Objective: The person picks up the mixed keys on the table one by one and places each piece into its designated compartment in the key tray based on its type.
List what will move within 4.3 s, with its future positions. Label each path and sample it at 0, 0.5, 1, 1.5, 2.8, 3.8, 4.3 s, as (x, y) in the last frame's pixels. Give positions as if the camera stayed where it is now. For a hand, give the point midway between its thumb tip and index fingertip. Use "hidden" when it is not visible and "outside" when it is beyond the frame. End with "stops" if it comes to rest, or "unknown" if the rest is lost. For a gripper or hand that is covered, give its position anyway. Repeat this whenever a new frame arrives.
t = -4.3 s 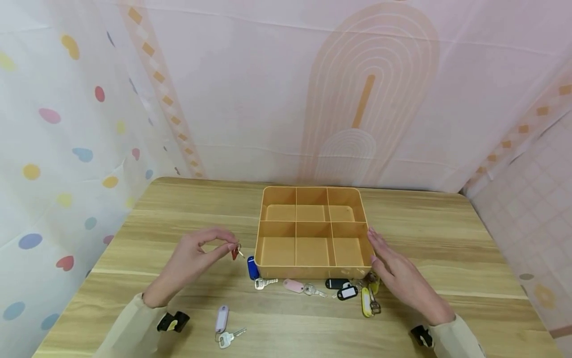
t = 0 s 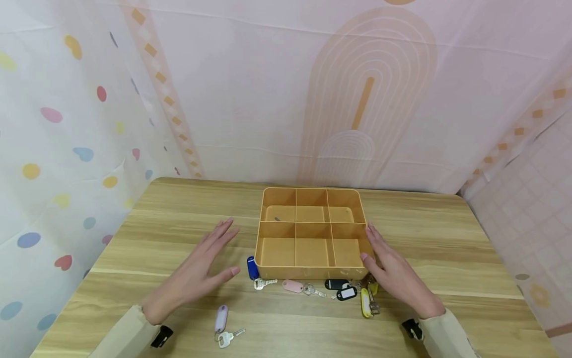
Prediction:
key with lilac tag: (223, 327) (223, 327) (223, 327) (223, 334) (228, 321) (234, 302) (244, 284)
left hand: (226, 248) (215, 271) (215, 300) (212, 331) (214, 313) (223, 297) (235, 277)

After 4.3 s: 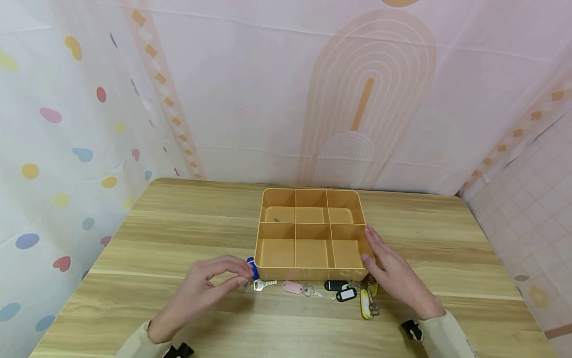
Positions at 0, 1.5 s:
key with lilac tag: (244, 285) (308, 225)
left hand: (235, 279) (297, 219)

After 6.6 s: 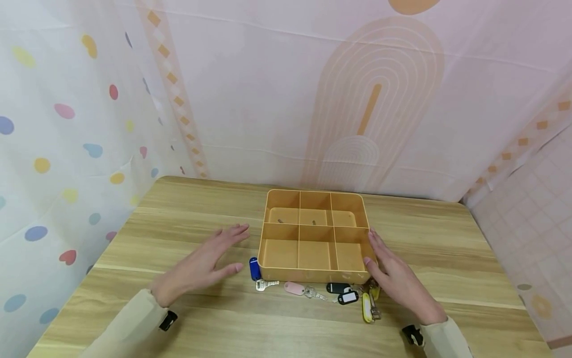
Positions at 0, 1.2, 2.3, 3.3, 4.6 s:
key with blue tag: (258, 275) (258, 274) (250, 282) (242, 291) (277, 258)
left hand: (234, 248) (241, 283) (235, 287) (231, 279) (265, 248)

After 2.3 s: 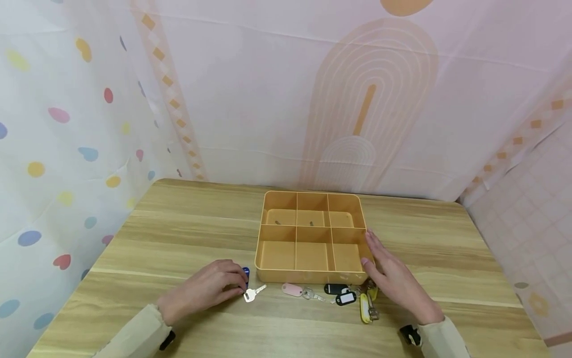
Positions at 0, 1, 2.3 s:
key with blue tag: (248, 284) (239, 293) (274, 259)
left hand: (232, 290) (228, 282) (262, 250)

